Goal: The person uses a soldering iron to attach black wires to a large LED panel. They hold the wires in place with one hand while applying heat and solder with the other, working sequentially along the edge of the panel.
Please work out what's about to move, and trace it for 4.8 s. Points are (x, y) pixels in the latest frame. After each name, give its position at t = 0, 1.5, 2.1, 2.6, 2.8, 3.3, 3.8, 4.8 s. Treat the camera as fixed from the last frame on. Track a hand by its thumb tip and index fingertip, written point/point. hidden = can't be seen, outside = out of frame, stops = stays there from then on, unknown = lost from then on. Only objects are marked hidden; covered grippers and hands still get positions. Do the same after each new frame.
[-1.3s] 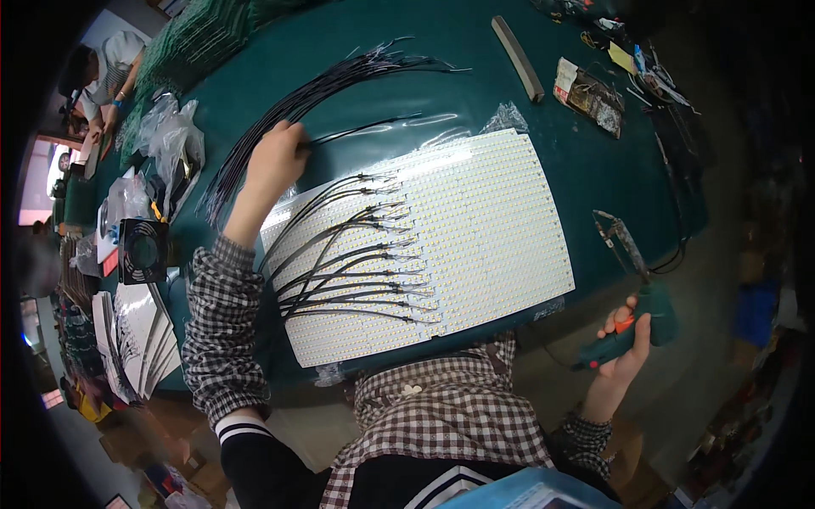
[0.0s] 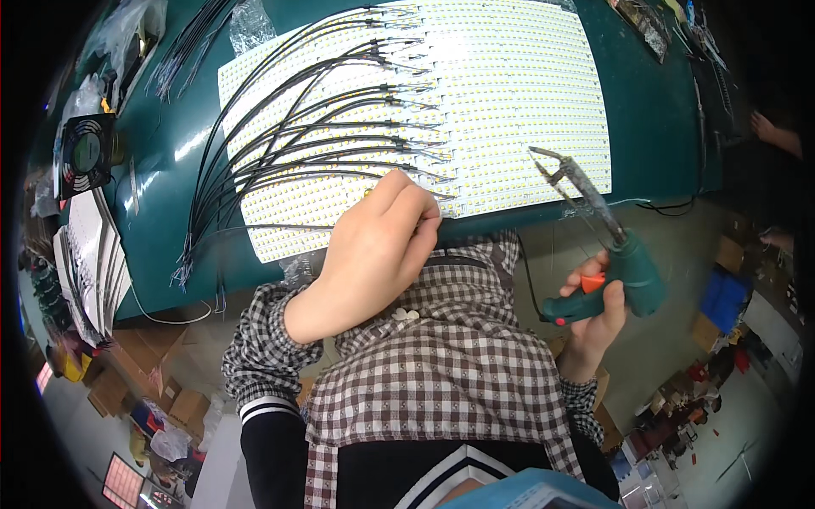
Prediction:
green soldering gun: (627, 257) (553, 300) (551, 299) (568, 288) (571, 285) (560, 289) (554, 294) (558, 297)
black wire: (303, 228) (310, 221) (312, 220) (311, 221) (312, 215) (311, 210) (313, 209) hidden
right hand: (613, 285)/(597, 250) (519, 328)/(537, 296) (517, 327)/(534, 298) (537, 321)/(547, 291) (541, 318)/(556, 282) (528, 321)/(538, 299) (520, 321)/(529, 311) (519, 321)/(528, 309)

